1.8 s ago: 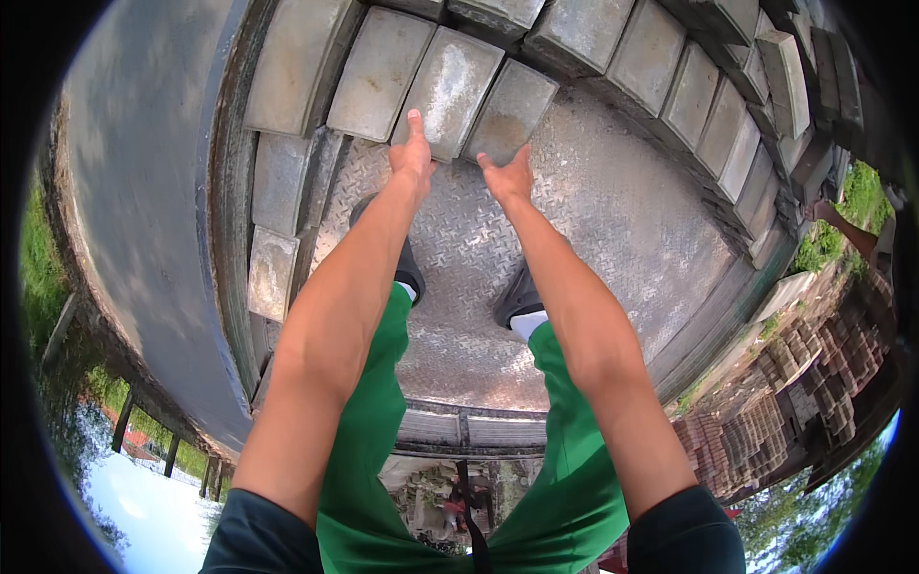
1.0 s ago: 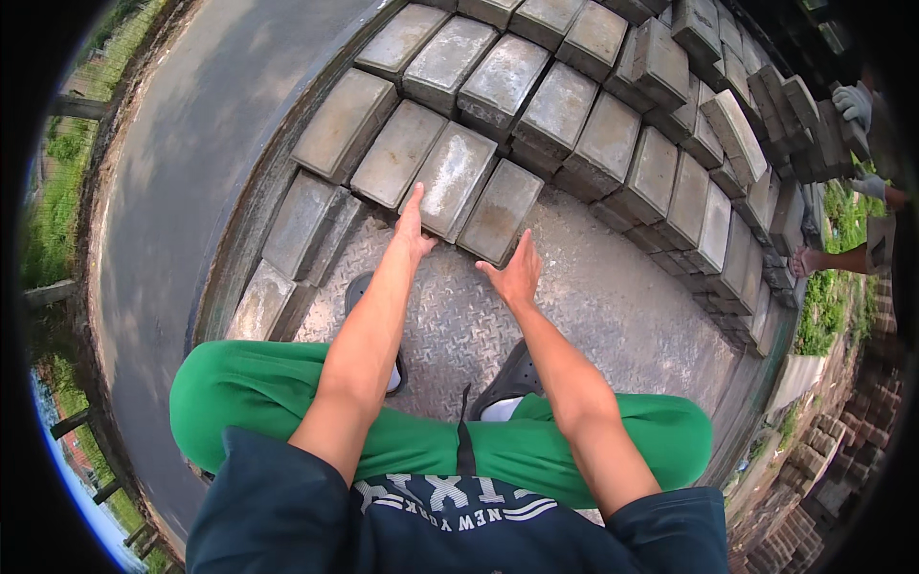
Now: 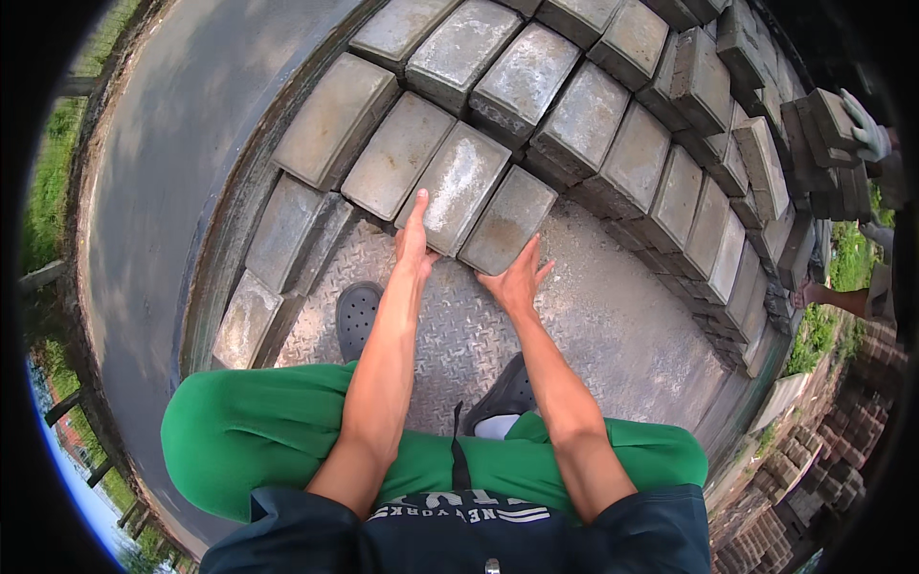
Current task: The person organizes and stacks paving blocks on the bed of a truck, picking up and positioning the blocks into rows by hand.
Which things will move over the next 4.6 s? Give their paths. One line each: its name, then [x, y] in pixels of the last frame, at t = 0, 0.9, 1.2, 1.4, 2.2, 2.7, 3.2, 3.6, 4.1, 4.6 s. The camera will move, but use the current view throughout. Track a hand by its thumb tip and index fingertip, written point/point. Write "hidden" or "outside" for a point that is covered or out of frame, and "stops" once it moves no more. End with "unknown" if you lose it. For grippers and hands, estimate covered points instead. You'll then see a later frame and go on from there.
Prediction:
gray paving block: hidden outside outside outside outside [670, 73] [615, 193] [553, 269] [513, 212] [504, 207]
left hand: [423, 190]/[432, 206] [650, 113]/[623, 96] [617, 129]/[594, 84] [617, 136]/[595, 93] [625, 142]/[605, 85] [604, 91]/[582, 37] [516, 173]/[511, 201] [455, 264]/[457, 276] [446, 240]/[433, 246] [464, 210]/[447, 223]
right hand: [479, 274]/[540, 234] [685, 158]/[679, 162] [735, 101]/[736, 103] [728, 37]/[736, 41] outside [663, 102]/[697, 72] [593, 234]/[643, 201] [539, 288]/[579, 271] [473, 245]/[538, 220] [459, 263]/[521, 238]

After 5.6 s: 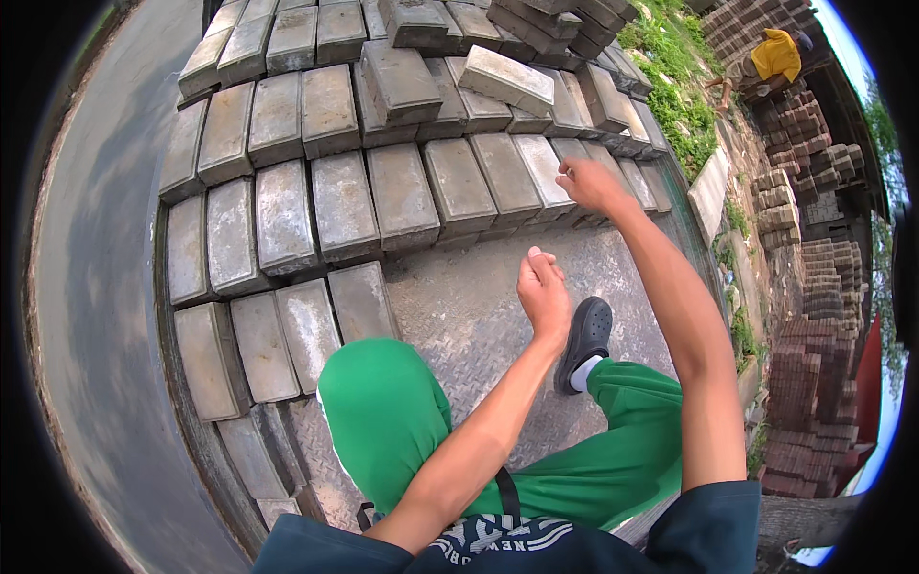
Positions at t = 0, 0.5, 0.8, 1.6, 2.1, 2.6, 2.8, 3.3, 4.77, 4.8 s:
whitish paving block: [507, 80] [494, 77] [504, 81] [660, 189] [628, 181] stops
gray-brown paving block: [603, 96] [603, 96] [603, 96] [603, 96] [603, 96] [603, 96] [600, 95] [645, 148] [654, 185] [654, 185]
left hand: [536, 248]/[555, 266] [527, 246]/[494, 218] [524, 230]/[484, 217] [502, 237]/[468, 216] [540, 190]/[503, 178] [574, 187]/[551, 165] [574, 186]/[554, 163] [573, 183]/[551, 161] [570, 153]/[554, 147] [569, 137]/[554, 132]
right hand: [559, 182]/[563, 173] [503, 108]/[504, 59] [514, 113]/[502, 67] [651, 203]/[657, 182] [634, 192]/[633, 181] [607, 117]/[623, 103] [577, 104]/[602, 88] [649, 157]/[646, 133] [629, 166]/[627, 153] [625, 158]/[622, 145]

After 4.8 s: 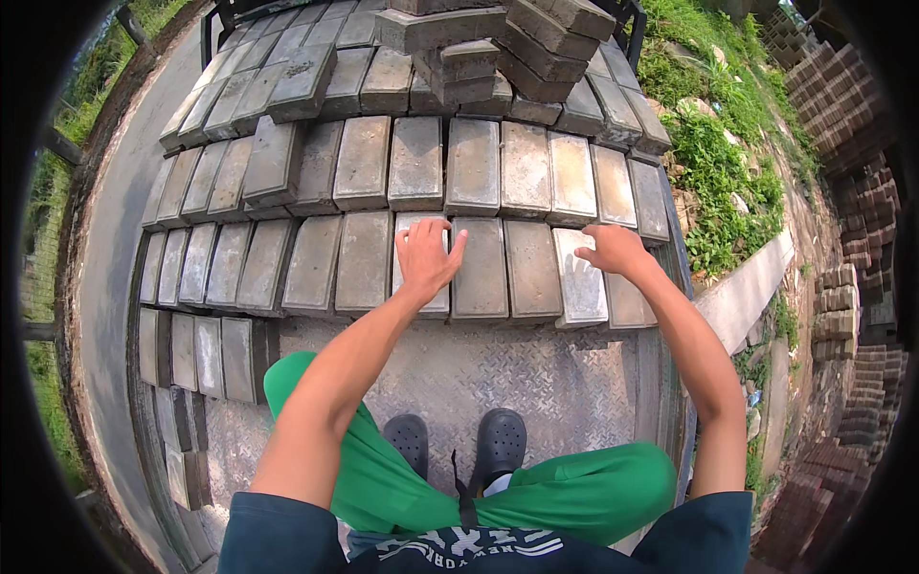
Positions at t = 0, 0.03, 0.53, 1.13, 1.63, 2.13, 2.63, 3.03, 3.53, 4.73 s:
gray paving block: hidden hidden outside outside outside [458, 124] [471, 280] [471, 270] [475, 268] [470, 276]
left hand: [463, 237]/[447, 227] [458, 216]/[442, 208] [464, 1]/outside [470, 5]/outside outside [456, 162]/[415, 71] [479, 300]/[432, 236] [490, 298]/[447, 229] [493, 293]/[445, 219] [483, 294]/[439, 223]
right hand: [580, 255]/[590, 235] [570, 244]/[580, 224] [451, 284]/[488, 239] [452, 282]/[481, 245] [448, 279]/[477, 242] [490, 257]/[512, 237] [482, 307]/[495, 285] [419, 339]/[479, 312] [437, 341]/[486, 299] [673, 375]/[692, 363]

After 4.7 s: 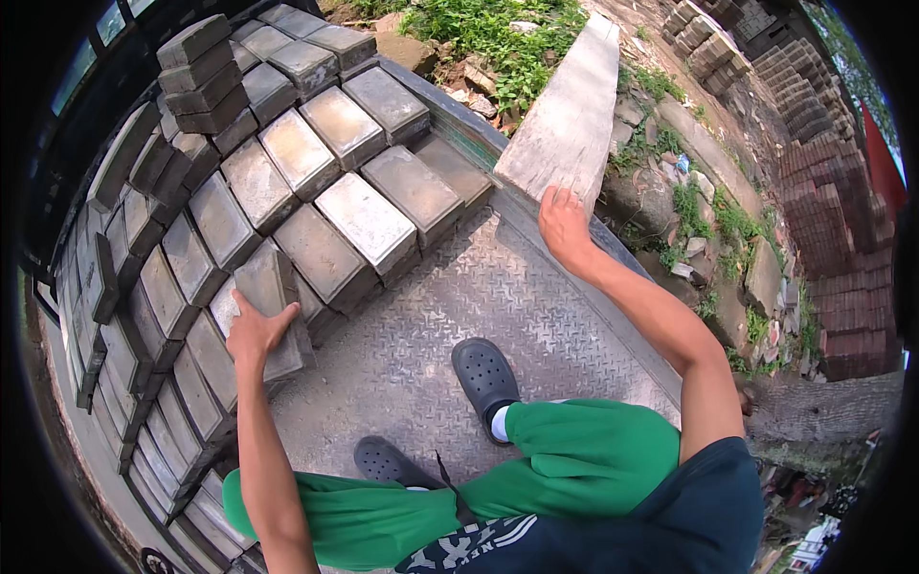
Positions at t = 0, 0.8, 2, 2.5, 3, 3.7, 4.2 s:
gray paving block: [273, 309] [373, 244] [421, 122] [449, 138] [450, 139] [465, 265] [499, 236]
left hand: [297, 310]/[230, 290] [369, 210]/[341, 239] [462, 118]/[418, 128] [419, 117]/[400, 113] [361, 394]/[338, 372] [480, 377]/[434, 341] [516, 291]/[479, 267]
right hand: [543, 218]/[552, 191] [410, 362]/[426, 279] [481, 228]/[488, 245] [457, 184]/[486, 147] [429, 148]/[457, 97] [458, 280]/[489, 217] [501, 271]/[537, 242]

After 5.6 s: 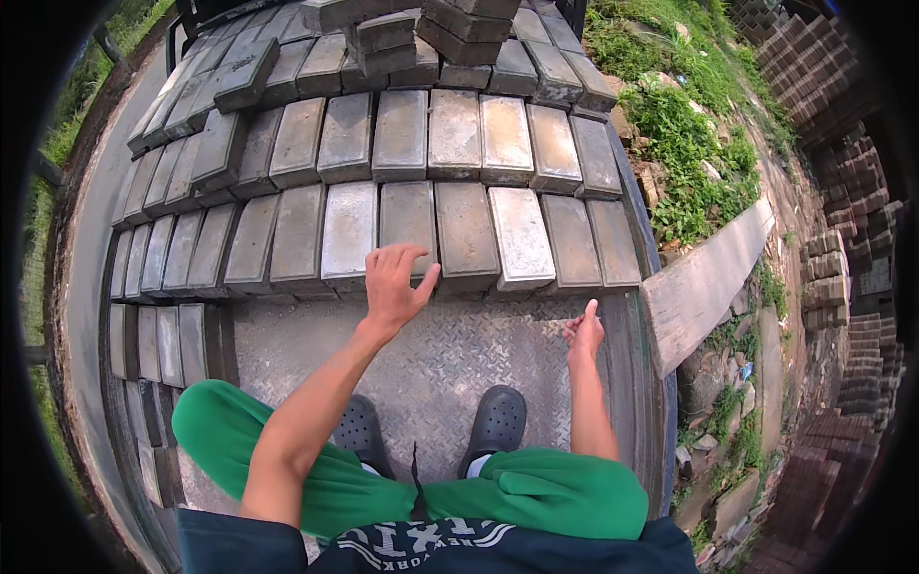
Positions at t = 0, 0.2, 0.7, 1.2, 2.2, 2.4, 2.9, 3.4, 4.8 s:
gray paving block: hidden outside outside outside [353, 449] [300, 414] [251, 342] [254, 325] [263, 351]
left hand: [432, 270]/[422, 256] [355, 219]/[336, 205] [357, 221]/[323, 203] [357, 224]/[324, 203] [230, 381]/[226, 383] [242, 434]/[241, 439] [242, 399]/[208, 374] [270, 381]/[262, 346] [235, 244]/[221, 230]
right hand: [590, 296]/[576, 311] [559, 251]/[556, 263] outside outside [361, 459]/[377, 410] [302, 425]/[324, 379] [262, 376]/[276, 333] [270, 386]/[278, 335] [358, 25]/outside

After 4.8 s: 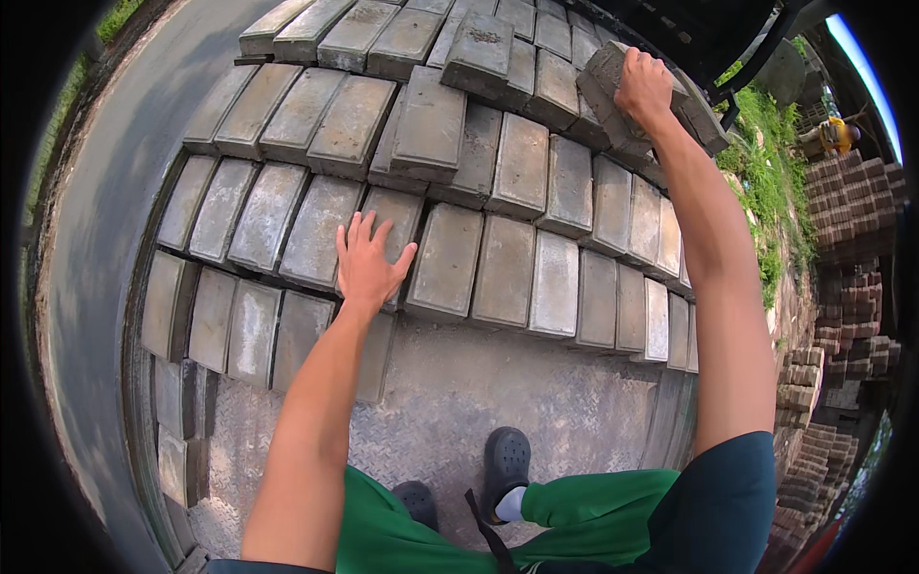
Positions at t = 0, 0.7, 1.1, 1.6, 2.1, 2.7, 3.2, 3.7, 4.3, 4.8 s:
gray paving block: [629, 79] [634, 237] [436, 455] [345, 412] [366, 381] [355, 365] [357, 360] [359, 352] [357, 355] [361, 389]
left hand: [409, 248]/[385, 221] [406, 255]/[388, 229] [371, 339]/[365, 334] [296, 364]/[295, 356] [356, 423]/[328, 381] [345, 411]/[308, 361] [338, 390]/[310, 346] [310, 389]/[295, 345] [310, 387]/[292, 349] [357, 341]/[324, 349]
right hand: [622, 90]/[635, 54] [656, 254]/[690, 166] [453, 446]/[463, 395] [365, 411]/[352, 385] [386, 417]/[365, 406] [359, 410]/[395, 363] [354, 401]/[392, 353] [361, 376]/[379, 367] [365, 389]/[381, 382] [385, 398]/[393, 395]

